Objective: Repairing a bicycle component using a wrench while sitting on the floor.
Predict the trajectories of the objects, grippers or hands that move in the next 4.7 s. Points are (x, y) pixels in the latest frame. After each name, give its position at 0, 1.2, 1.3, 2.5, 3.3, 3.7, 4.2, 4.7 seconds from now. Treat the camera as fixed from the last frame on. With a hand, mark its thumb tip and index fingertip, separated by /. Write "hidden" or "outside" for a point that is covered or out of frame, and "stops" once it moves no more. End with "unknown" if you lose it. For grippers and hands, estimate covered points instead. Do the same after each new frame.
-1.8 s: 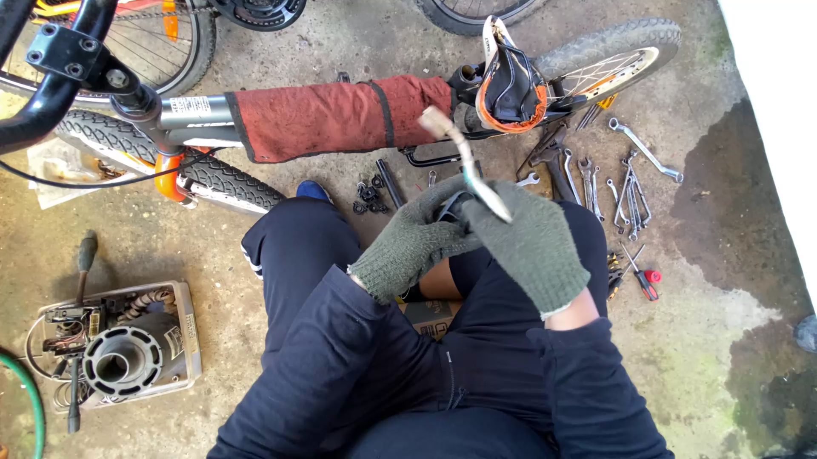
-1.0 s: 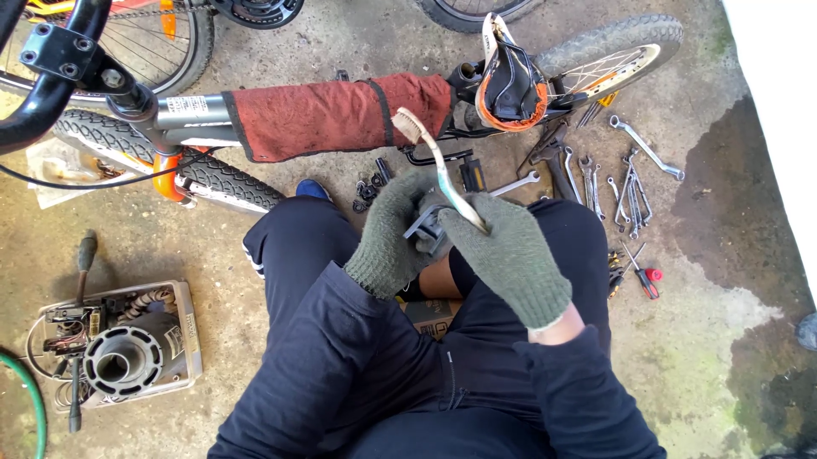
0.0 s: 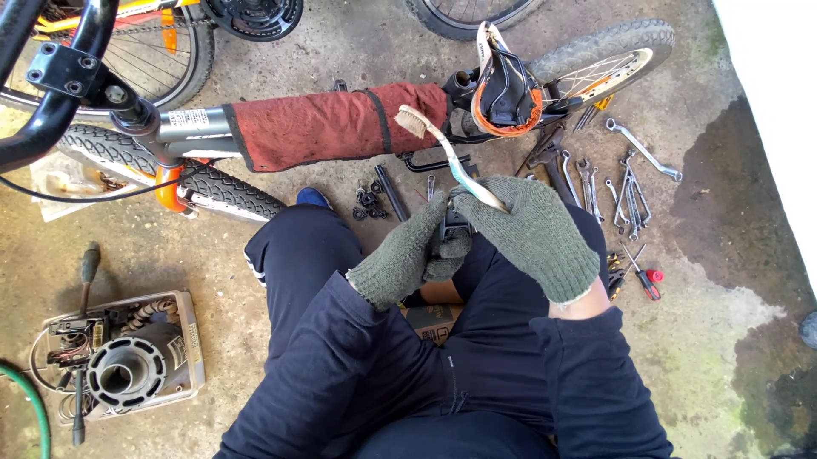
white and teal toothbrush: (454, 162) (439, 215) (421, 229) (437, 216) (420, 225) (413, 233) (417, 226) (422, 225)
small metal bicycle clamp part: (454, 219) (403, 183) (395, 177) (402, 184) (396, 179) (390, 178) hidden hidden
left hand: (439, 193)/(462, 223) (377, 169)/(423, 175) (372, 172)/(417, 181) (377, 171)/(414, 190) (375, 179)/(410, 180) (367, 171)/(398, 192) unknown
right hand: (452, 208)/(479, 185) (452, 264)/(451, 229) (442, 270)/(438, 240) (451, 269)/(446, 230) (437, 275)/(434, 243) stops

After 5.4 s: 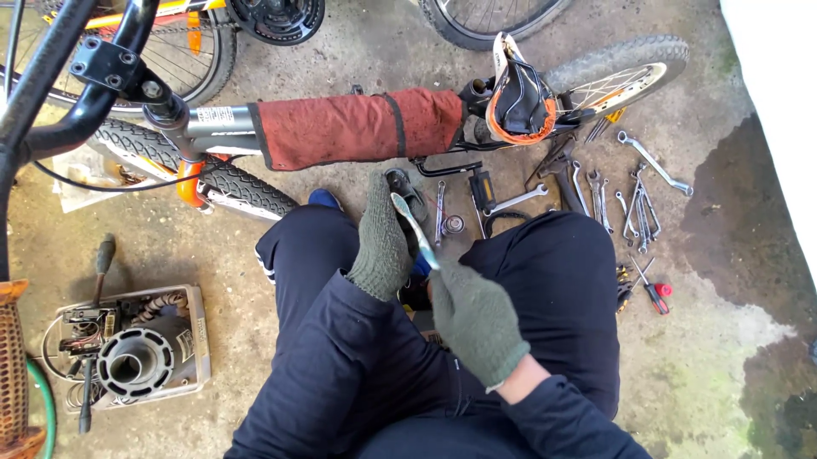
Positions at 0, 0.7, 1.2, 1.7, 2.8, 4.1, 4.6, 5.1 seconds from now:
white and teal toothbrush: (420, 237) (421, 229) (429, 219) (425, 205) (434, 213) (430, 220) (425, 232) (422, 231)
right hand: (437, 277)/(439, 255) (437, 273)/(440, 248) (441, 267)/(442, 236) (437, 256)/(440, 227) (444, 268)/(446, 235) (441, 276)/(444, 246) (439, 280)/(442, 252) (435, 279)/(437, 259)

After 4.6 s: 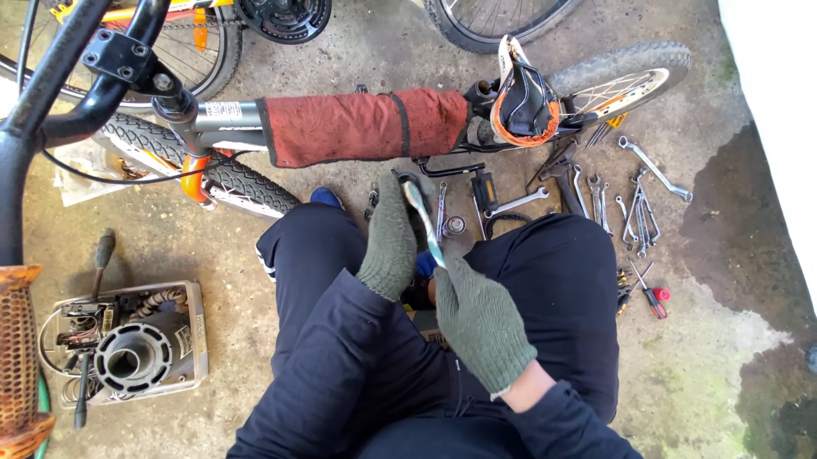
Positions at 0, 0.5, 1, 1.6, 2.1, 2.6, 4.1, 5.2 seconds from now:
white and teal toothbrush: (428, 229) (424, 228) (436, 212) (423, 225) (426, 223) (431, 211) (504, 173) (449, 206)
small metal bicycle clamp part: (407, 185) (405, 179) (414, 186) (402, 180) (403, 179) (409, 183) (461, 189) (425, 164)
left hand: (388, 181)/(412, 198) (388, 177)/(417, 195) (390, 177)/(423, 198) (379, 180)/(393, 178) (380, 176)/(415, 183) (378, 184)/(403, 184) (425, 198)/(438, 202) (422, 181)/(428, 184)
right hand: (441, 278)/(444, 250) (437, 276)/(438, 257) (447, 264)/(448, 235) (432, 269)/(443, 272) (433, 267)/(441, 257) (439, 263)/(447, 243) (459, 213)/(470, 211) (451, 260)/(451, 240)

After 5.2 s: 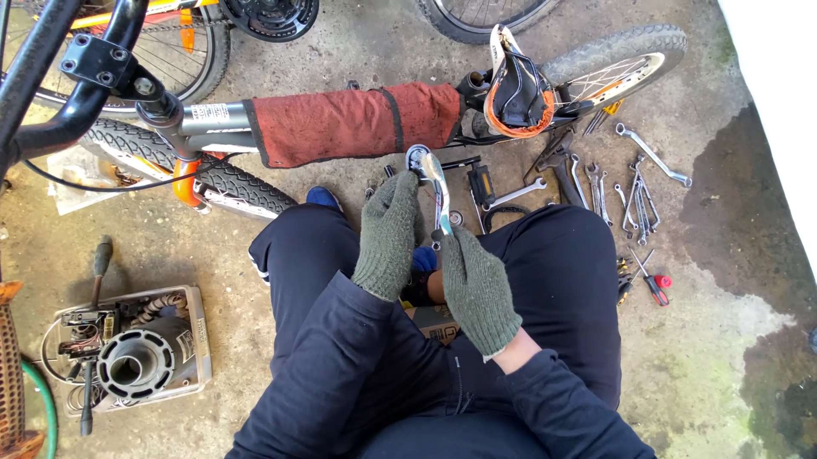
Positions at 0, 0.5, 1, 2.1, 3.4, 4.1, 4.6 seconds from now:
white and teal toothbrush: (444, 204) (438, 207) (445, 206) (448, 194) (450, 197) (439, 223) (447, 212)

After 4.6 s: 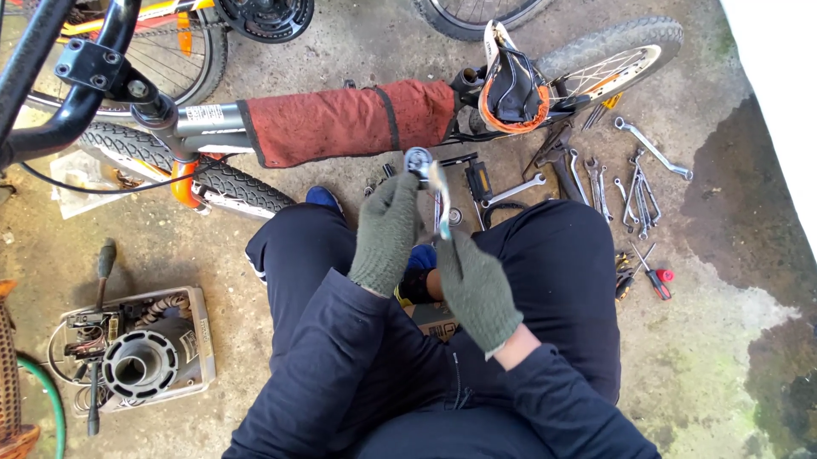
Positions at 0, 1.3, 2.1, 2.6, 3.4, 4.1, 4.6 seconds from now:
white and teal toothbrush: (446, 209) (444, 214) (449, 214) (443, 222) (452, 193) (487, 158) (527, 160)
small metal bicycle clamp part: (417, 164) (414, 161) (418, 167) (410, 162) (426, 173) (464, 213) (459, 201)
left hand: (407, 183)/(420, 186) (407, 177)/(421, 190) (410, 185)/(424, 199) (403, 180)/(419, 196) (420, 189)/(433, 200) (453, 218)/(459, 221) (474, 221)/(468, 196)
right hand: (441, 255)/(444, 239) (439, 259)/(438, 245) (450, 269)/(444, 243) (446, 272)/(440, 248) (453, 250)/(448, 231) (470, 194)/(477, 190) (494, 188)/(470, 214)

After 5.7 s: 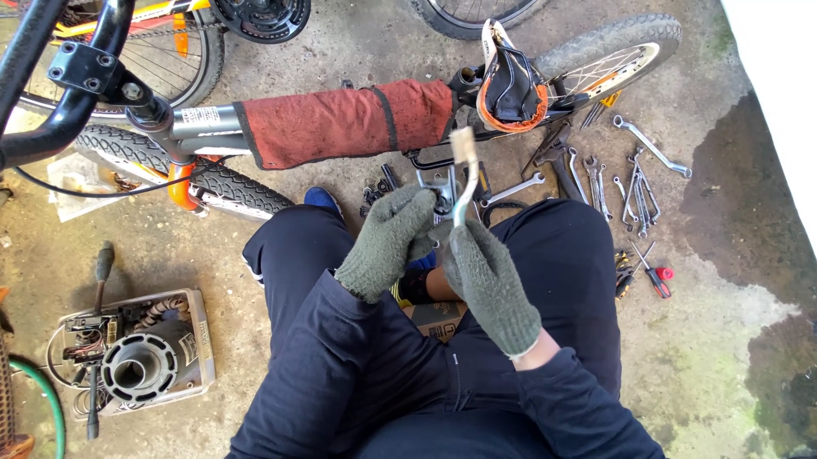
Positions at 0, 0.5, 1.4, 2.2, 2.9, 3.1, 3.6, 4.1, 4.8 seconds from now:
white and teal toothbrush: (470, 187) (454, 205) (441, 204) (434, 218) (441, 200) (436, 217) (432, 221) (436, 217) (444, 214)
small metal bicycle clamp part: (438, 193) (423, 181) (409, 169) (402, 166) (411, 169) (406, 168) (402, 165) (409, 170) (417, 174)
left hand: (432, 199)/(439, 197) (418, 183)/(424, 191) (408, 176)/(417, 195) (397, 173)/(407, 191) (409, 179)/(419, 190) (401, 177)/(412, 188) (399, 173)/(410, 189) (400, 183)/(416, 193) (406, 186)/(417, 202)
right hand: (459, 244)/(449, 229) (456, 261)/(453, 239) (437, 253)/(437, 233) (428, 270)/(425, 249) (431, 262)/(430, 239) (428, 265)/(427, 255) (427, 272)/(424, 256) (439, 261)/(443, 243) (444, 266)/(438, 245)

